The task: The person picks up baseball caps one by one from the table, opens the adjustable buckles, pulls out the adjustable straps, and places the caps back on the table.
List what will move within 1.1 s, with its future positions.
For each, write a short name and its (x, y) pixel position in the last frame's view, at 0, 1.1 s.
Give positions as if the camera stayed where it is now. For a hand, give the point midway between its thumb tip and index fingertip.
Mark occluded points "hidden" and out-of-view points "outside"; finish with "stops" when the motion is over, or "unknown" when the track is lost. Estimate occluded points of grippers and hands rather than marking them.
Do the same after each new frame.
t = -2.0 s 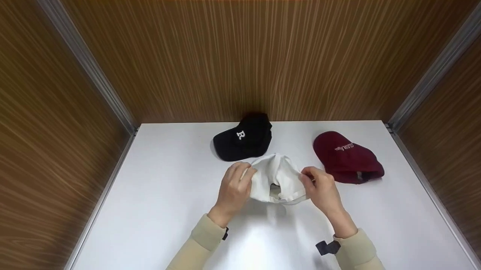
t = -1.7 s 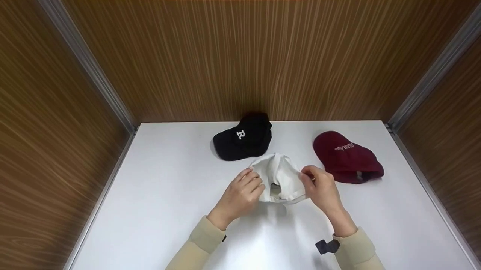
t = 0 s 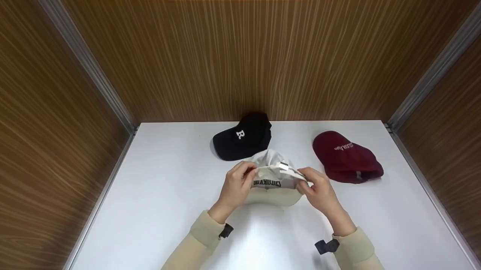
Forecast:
white baseball cap: (272, 178) (268, 212)
left hand: (262, 167) (260, 179)
right hand: (299, 175) (292, 182)

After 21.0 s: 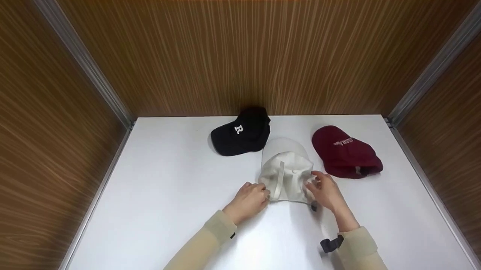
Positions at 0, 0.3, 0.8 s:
right hand: (313, 175) (311, 173) (306, 167)

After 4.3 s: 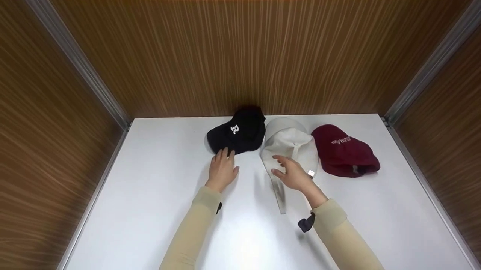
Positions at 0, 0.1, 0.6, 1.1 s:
right hand: (277, 162) (274, 162) (270, 165) (268, 167)

